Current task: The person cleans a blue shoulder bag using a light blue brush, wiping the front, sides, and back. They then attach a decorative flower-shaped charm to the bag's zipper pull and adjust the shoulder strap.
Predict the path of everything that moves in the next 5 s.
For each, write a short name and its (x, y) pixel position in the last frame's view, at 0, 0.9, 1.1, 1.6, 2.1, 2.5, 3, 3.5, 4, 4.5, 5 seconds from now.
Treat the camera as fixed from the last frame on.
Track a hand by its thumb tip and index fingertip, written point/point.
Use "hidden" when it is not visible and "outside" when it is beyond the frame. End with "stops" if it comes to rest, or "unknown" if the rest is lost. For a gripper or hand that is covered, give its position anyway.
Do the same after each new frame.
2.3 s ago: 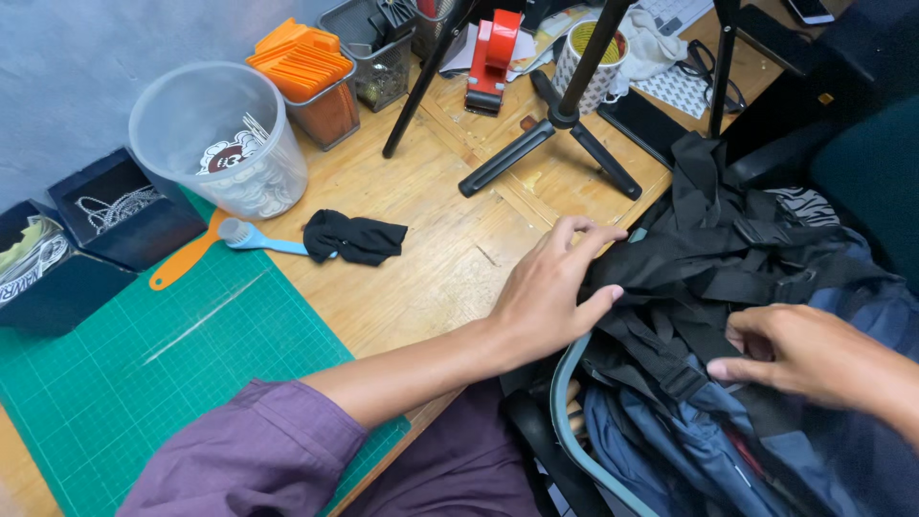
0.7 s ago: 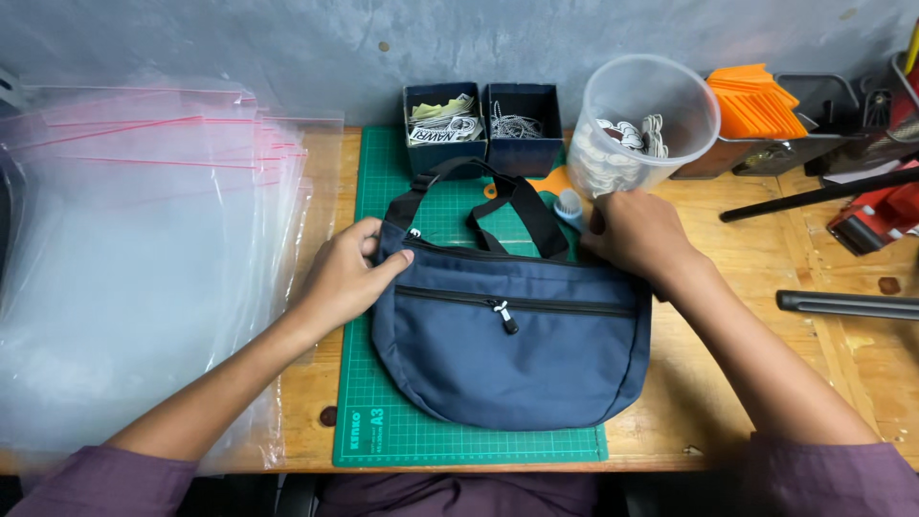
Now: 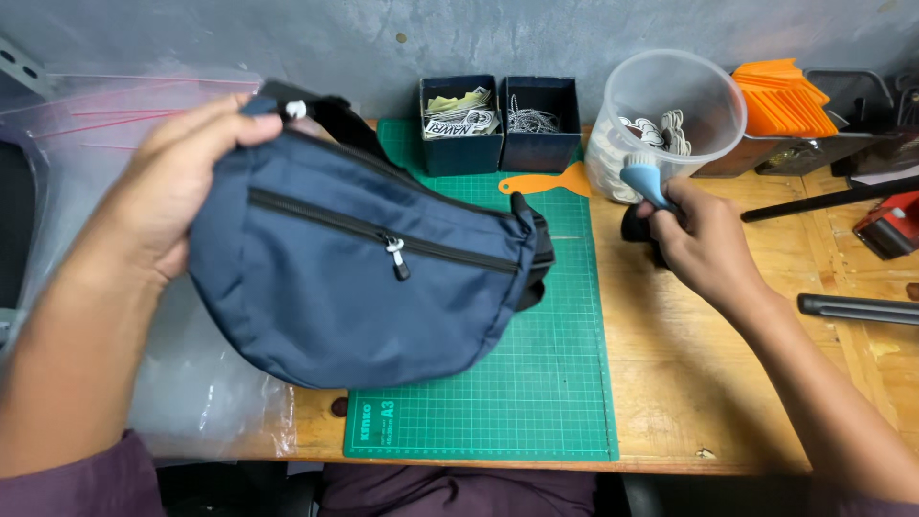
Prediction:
blue shoulder bag with black strap: (366, 258) (595, 333) (514, 338) (498, 348) (495, 344) (501, 345) (497, 340) (503, 343) (498, 356) stops
light blue brush: (649, 187) (598, 233) (511, 227) (520, 223) (507, 245) (512, 250) (512, 247) (516, 243) (463, 249) (423, 266) (477, 268)
black cloth: (643, 233) (665, 236) stops
left hand: (275, 127)/(292, 114) (467, 275)/(451, 257) (454, 236)/(436, 234) (399, 262)/(398, 231) (403, 236)/(393, 194) (400, 257)/(405, 203) (395, 249)/(397, 204) (395, 244)/(404, 207) (387, 257)/(400, 209) (374, 260)/(382, 232) (381, 275)/(385, 261)
right hand: (663, 217)/(645, 220) (605, 286)/(575, 233) (524, 270)/(495, 237) (523, 248)/(527, 216) (513, 242)/(511, 232) (519, 248)/(519, 240) (520, 247)/(519, 237) (525, 241)/(523, 235) (472, 249)/(464, 238) (429, 263)/(429, 250) (478, 267)/(482, 256)

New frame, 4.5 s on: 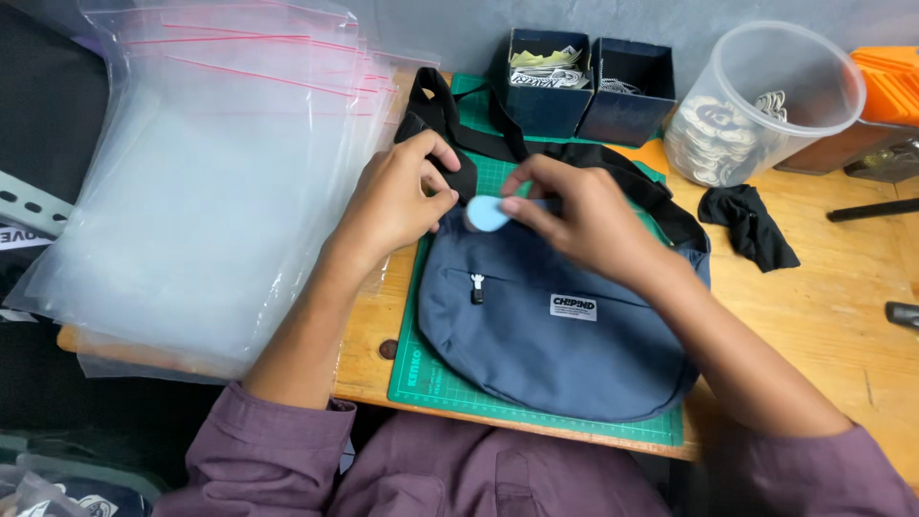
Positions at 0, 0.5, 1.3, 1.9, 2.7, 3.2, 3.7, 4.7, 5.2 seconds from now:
blue shoulder bag with black strap: (560, 313) (564, 319) (544, 316) (545, 316) (544, 318) (544, 319) (547, 316) (534, 303) (533, 301)
light blue brush: (498, 213) (551, 226) (516, 250) (504, 259) (463, 213) (465, 213) (586, 232) (638, 248) (648, 265)
left hand: (447, 200)/(459, 174) (452, 217)/(458, 204) (429, 229)/(445, 212) (419, 231)/(444, 207) (429, 220)/(438, 206) (427, 214)/(436, 205) (507, 257)/(508, 219) (484, 276)/(489, 233) (511, 273)/(518, 249)
right hand: (508, 208)/(509, 195) (554, 222)/(559, 212) (521, 250)/(525, 240) (501, 259)/(505, 246) (474, 212)/(476, 211) (475, 212)/(475, 212) (600, 230)/(597, 223) (653, 240)/(653, 242) (673, 257)/(661, 266)

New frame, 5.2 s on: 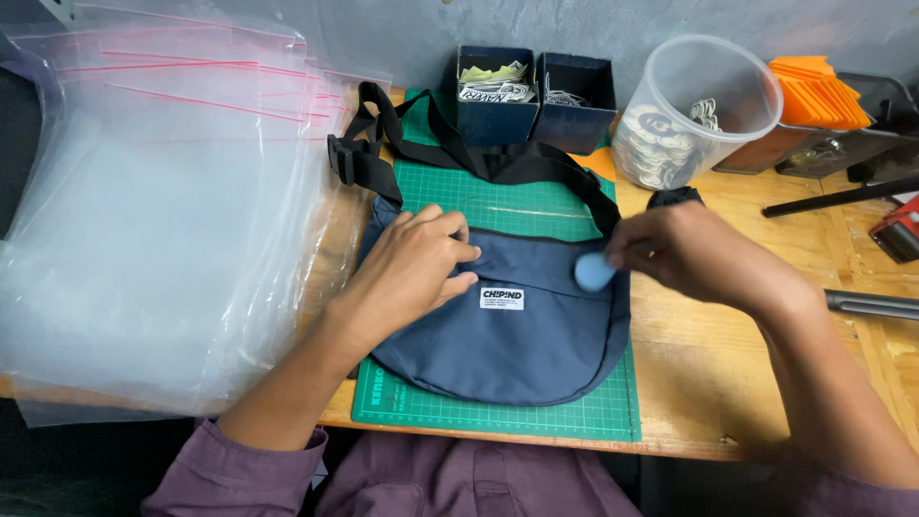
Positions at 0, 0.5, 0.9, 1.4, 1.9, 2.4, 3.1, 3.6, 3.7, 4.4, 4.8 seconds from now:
blue shoulder bag with black strap: (495, 309) (498, 307) (498, 306) (496, 300) (497, 303) (490, 300) (492, 298) (490, 293) stops
light blue brush: (602, 267) (516, 275) (505, 267) (440, 321) (414, 329) (516, 319) (579, 262) (622, 289) (609, 324) (568, 250) (560, 246)
stack of clear plastic bags: (165, 218) (165, 218) (165, 218) (165, 218) (165, 218) (165, 218) (165, 218) (165, 218) (165, 218) (154, 219) (145, 199)
left hand: (473, 282)/(478, 258) (470, 247)/(466, 251) (464, 246)/(466, 251) (408, 245)/(414, 248) (408, 243)/(412, 246) (471, 279)/(484, 257) (468, 267)/(473, 275) (499, 297)/(475, 266) (500, 299)/(476, 267) (299, 224)/(305, 185) (253, 197)/(283, 167)
right hand: (624, 258)/(614, 267) (522, 273)/(521, 267) (516, 266)/(514, 260) (445, 310)/(443, 310) (422, 323)/(427, 322) (525, 320)/(523, 312) (590, 255)/(591, 252) (648, 277)/(637, 285) (623, 313)/(616, 317) (586, 245)/(576, 244) (581, 240)/(574, 241)

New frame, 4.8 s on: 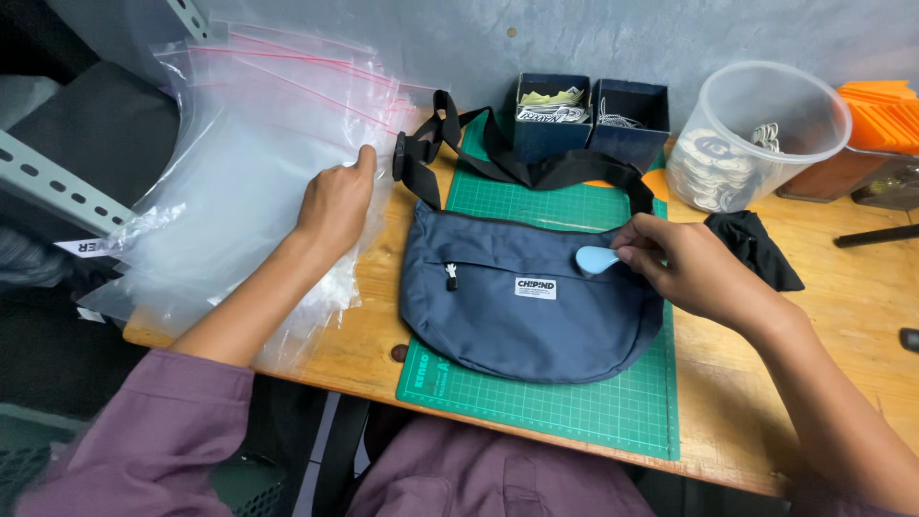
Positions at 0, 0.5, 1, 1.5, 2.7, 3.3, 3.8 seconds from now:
blue shoulder bag with black strap: (528, 296) (529, 293) (520, 297) (498, 297) (491, 290) (514, 284) (515, 279)
light blue brush: (605, 258) (642, 269) (674, 213) (655, 201) (606, 215) (696, 189) (625, 309)
stack of clear plastic bags: (251, 194) (274, 201) stops
left hand: (332, 200)/(360, 175) (610, 334)/(582, 289) (648, 319)/(633, 304) (571, 265)/(568, 270) (552, 257)/(544, 244) (602, 406)/(578, 335) (579, 297)/(576, 296)
right hand: (625, 254)/(619, 254) (662, 256)/(658, 264) (697, 224)/(691, 217) (668, 208)/(667, 201) (619, 221)/(617, 214) (702, 209)/(706, 198) (635, 308)/(628, 302)

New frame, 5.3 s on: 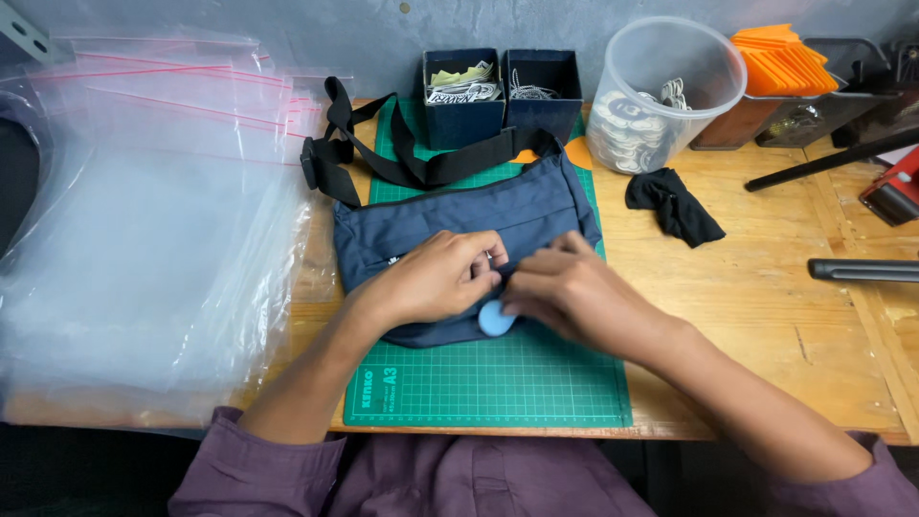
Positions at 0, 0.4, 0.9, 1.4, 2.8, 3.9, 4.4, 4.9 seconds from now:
blue shoulder bag with black strap: (467, 251) (472, 241) (489, 240) (497, 248) (488, 247) (471, 297) (486, 297) (484, 289)
light blue brush: (503, 313) (482, 293) (523, 295) (545, 279) (387, 244) (633, 230) (396, 244) (406, 377)
left hand: (493, 280)/(495, 274) (462, 275)/(450, 280) (507, 254)/(494, 271) (396, 282)/(427, 270) (328, 228)/(360, 197) (346, 219)/(356, 226) (353, 277)/(357, 215) (339, 270)/(357, 213)
right hand: (504, 311)/(517, 309) (479, 293)/(497, 294) (530, 293)/(532, 282) (545, 275)/(547, 262) (360, 276)/(374, 231) (632, 246)/(630, 221) (402, 245)/(399, 236) (409, 374)/(400, 369)

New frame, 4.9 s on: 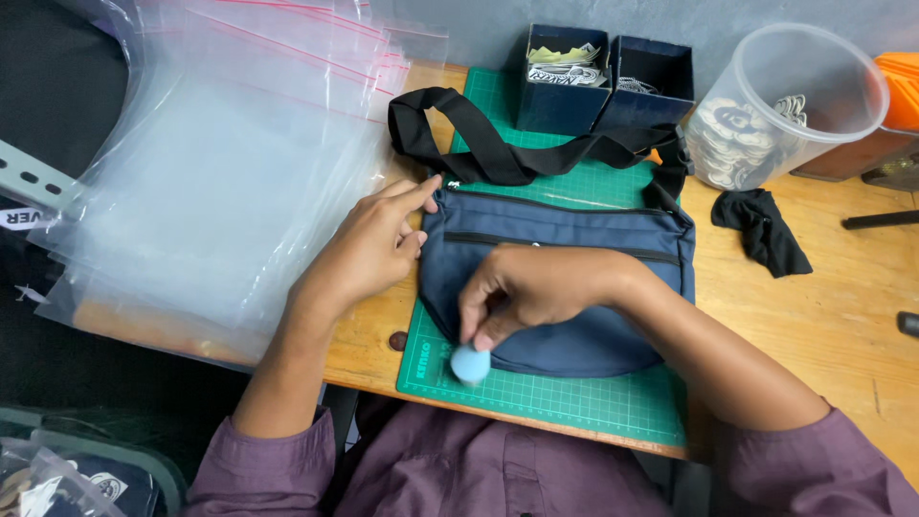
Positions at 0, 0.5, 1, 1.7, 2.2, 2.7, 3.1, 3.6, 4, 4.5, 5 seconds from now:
light blue brush: (472, 358) (462, 224) (468, 204) (514, 215) (592, 237) (595, 217) (649, 345) (467, 296) (607, 255) (690, 318) (720, 256)
left hand: (413, 238)/(441, 182) (422, 243)/(440, 178) (441, 247)/(437, 177) (443, 250)/(448, 182) (492, 297)/(494, 218) (516, 316)/(533, 237) (517, 314)/(535, 235) (467, 199)/(501, 178) (523, 280)/(521, 221) (510, 301)/(527, 215) (639, 363)/(618, 327)
right hand: (476, 355)/(468, 349) (474, 218)/(472, 215) (476, 206)/(475, 196) (532, 209)/(532, 211) (608, 235)/(604, 230) (603, 222)/(603, 217) (664, 345)/(648, 337) (471, 297)/(474, 288) (629, 256)/(617, 253) (711, 320)/(695, 313) (734, 265)/(718, 248)

